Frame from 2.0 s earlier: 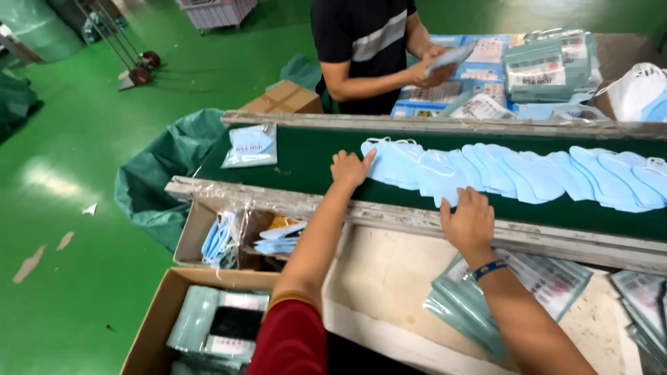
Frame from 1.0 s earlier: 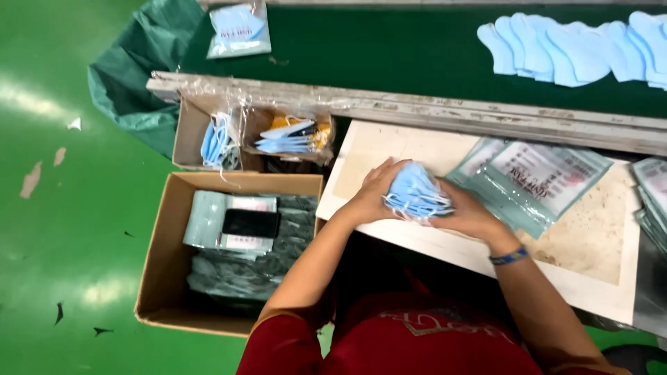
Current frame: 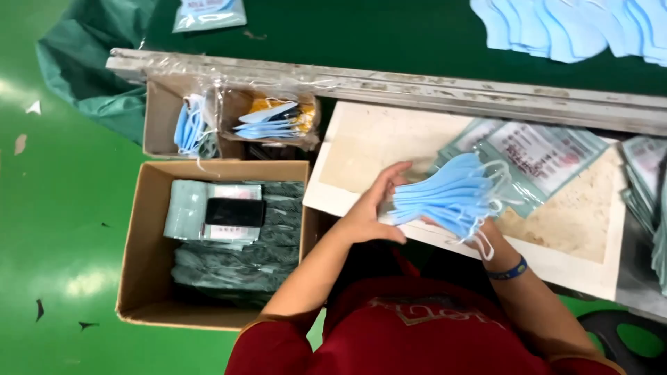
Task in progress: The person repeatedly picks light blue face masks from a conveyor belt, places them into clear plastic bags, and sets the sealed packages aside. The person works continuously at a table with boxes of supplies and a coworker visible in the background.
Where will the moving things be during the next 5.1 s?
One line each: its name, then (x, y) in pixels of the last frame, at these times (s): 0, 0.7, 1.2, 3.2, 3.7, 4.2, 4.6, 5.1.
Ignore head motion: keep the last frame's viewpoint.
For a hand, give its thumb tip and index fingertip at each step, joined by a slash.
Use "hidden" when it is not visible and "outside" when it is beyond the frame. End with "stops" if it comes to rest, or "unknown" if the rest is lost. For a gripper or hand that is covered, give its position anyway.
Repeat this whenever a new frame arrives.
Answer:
stack of light blue face masks: (448, 195) (467, 188) (444, 221) (471, 239) (468, 244) (466, 251) (437, 191) (313, 3)
clear printed plastic bag: (539, 161) (539, 161) (544, 168) (457, 242) (465, 241) (472, 246) (438, 187) (315, 9)
left hand: (417, 236)/(414, 173) (441, 228)/(443, 172) (424, 223)/(433, 197) (465, 257)/(478, 249) (461, 256)/(467, 224) (464, 233)/(451, 232) (379, 179)/(386, 174) (360, 166)/(346, 146)
right hand: (436, 218)/(432, 198) (461, 215)/(468, 190) (505, 197)/(506, 188) (469, 254)/(469, 231) unknown

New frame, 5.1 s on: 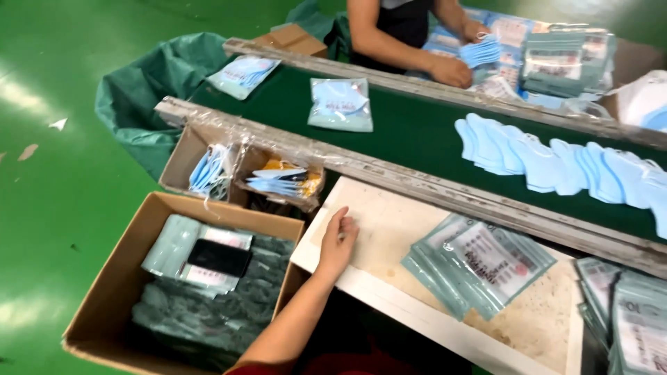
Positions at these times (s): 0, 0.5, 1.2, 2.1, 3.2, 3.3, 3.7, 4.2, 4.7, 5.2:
stack of light blue face masks: (498, 147) (498, 147) (528, 138) (426, 207) (386, 247) (389, 258) (387, 254) (387, 267) (397, 280) (430, 306)
clear printed plastic bag: (496, 266) (496, 266) (496, 266) (496, 266) (496, 266) (496, 266) (496, 266) (496, 266) (496, 266) (507, 252)
left hand: (356, 230)/(346, 209) (427, 209)/(428, 183) (526, 141)/(496, 123) (422, 225)/(421, 205) (383, 269)/(377, 226) (384, 269)/(381, 228) (377, 261)/(376, 229) (380, 274)/(381, 241) (390, 302)/(391, 246) (420, 306)/(443, 265)
right hand: (532, 278)/(525, 257) (540, 171)/(555, 155) (525, 158)/(539, 151) (442, 250)/(463, 229) (393, 269)/(395, 246) (393, 271)/(395, 246) (401, 276)/(397, 239) (389, 271)/(402, 255) (393, 304)/(390, 272) (472, 279)/(474, 279)

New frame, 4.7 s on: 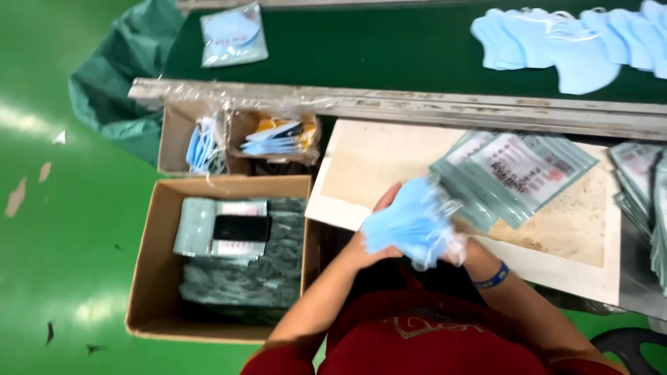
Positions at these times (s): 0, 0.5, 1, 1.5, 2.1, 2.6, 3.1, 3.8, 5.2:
stack of light blue face masks: (412, 222) (451, 241) (485, 238) (468, 200) (477, 174) (475, 273) (468, 265) (419, 173) (278, 17)
clear printed plastic bag: (526, 175) (538, 167) (551, 172) (519, 201) (532, 185) (472, 271) (472, 261) (416, 168) (281, 19)
stack of light blue face masks: hidden hidden hidden hidden hidden outside outside outside (580, 31)
left hand: (403, 250)/(398, 189) (441, 243)/(462, 195) (485, 238)/(498, 200) (457, 200)/(464, 184) (466, 183)/(464, 175) (456, 277)/(462, 271) (461, 252)/(456, 236) (371, 165)/(376, 158) (572, 65)/(536, 48)
right hand: (412, 245)/(405, 212) (498, 203)/(501, 202) (507, 180)/(505, 162) (515, 185)/(501, 175) (455, 209)/(469, 172) (454, 255)/(454, 228) (478, 239)/(477, 233) (562, 201)/(555, 187) (527, 111)/(567, 79)

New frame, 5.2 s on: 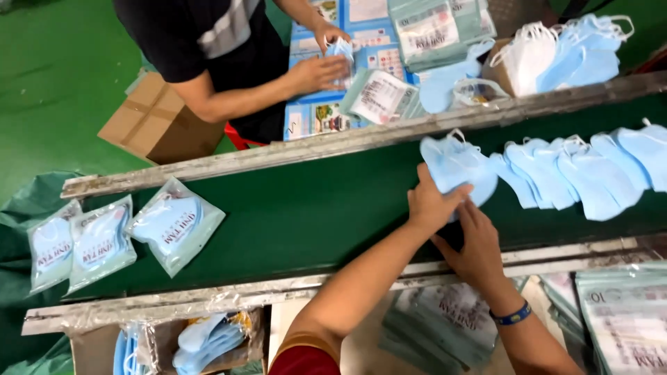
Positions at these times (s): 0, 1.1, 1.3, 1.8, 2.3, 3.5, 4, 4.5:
stack of light blue face masks: (459, 170) (360, 362) (365, 370) outside (422, 373) (396, 311) outside outside
clear printed plastic bag: (453, 309) (453, 309) (453, 309) (455, 271) (456, 273) (445, 320) outside outside
left hand: (465, 184)/(432, 165) (359, 343)/(350, 312) outside/(351, 342) outside/(351, 338) (421, 365)/(418, 326) (389, 326)/(388, 315) outside outside
right hand: (440, 234)/(465, 201) (372, 353)/(363, 331) (377, 364)/(369, 344) (432, 308)/(430, 297) (436, 297)/(437, 289) (387, 340)/(395, 305) outside outside

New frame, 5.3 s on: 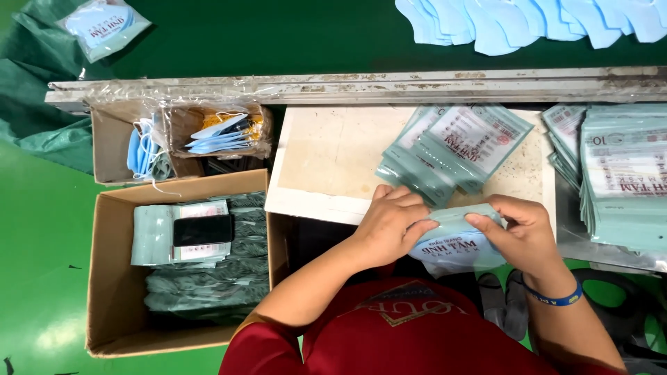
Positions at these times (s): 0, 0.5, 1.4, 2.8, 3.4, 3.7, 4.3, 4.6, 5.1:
stack of light blue face masks: (450, 246) (464, 235) (178, 25) stops
clear printed plastic bag: (454, 240) (468, 232) (159, 44) stops
stack of light blue face masks: (456, 23) (456, 23) (501, 1) (387, 186) (359, 227) (426, 224) (430, 228) (412, 190) (408, 176)
clear printed plastic bag: (474, 146) (474, 146) (474, 146) (474, 146) (481, 141) (464, 145) (471, 144) (449, 151) (463, 160)
left hand: (433, 229)/(426, 223) (422, 207)/(414, 202) (500, 10)/(454, 1) (376, 206)/(375, 171) (352, 228)/(361, 206) (418, 228)/(428, 181) (429, 229)/(431, 195) (404, 195)/(411, 178) (415, 187)/(421, 176)
right hand: (472, 221)/(474, 222) (479, 196)/(476, 193) (497, 42)/(510, 33) (406, 200)/(404, 183) (445, 170)/(444, 157) (440, 183)/(436, 174) (452, 168)/(446, 157) (456, 165)/(445, 160) (418, 193)/(420, 173)

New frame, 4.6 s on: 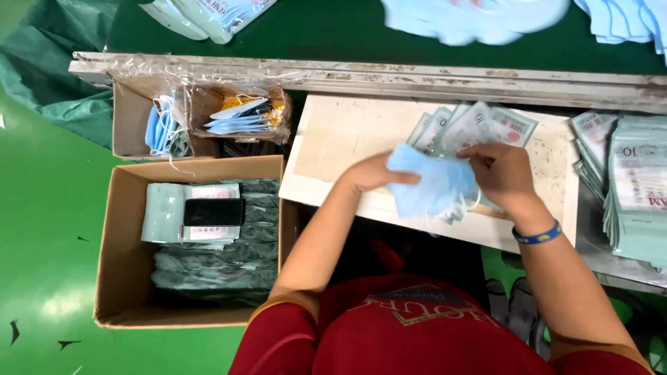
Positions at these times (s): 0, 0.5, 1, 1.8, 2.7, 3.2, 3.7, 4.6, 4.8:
stack of light blue face masks: (430, 184) (426, 171) (415, 236) (395, 253) outside stops
clear printed plastic bag: (471, 146) (487, 156) (425, 229) (405, 246) outside stops
left hand: (419, 188)/(427, 171) (430, 181)/(437, 169) (427, 245)/(427, 239) (420, 225)/(411, 221) (378, 154)/(373, 137) (350, 127)/(348, 115) (356, 148)/(355, 135) (388, 136)/(374, 113) (421, 39)/(393, 22)
right hand: (475, 161)/(464, 155) (434, 187)/(437, 166) (445, 235)/(440, 220) (461, 218)/(457, 209) unknown

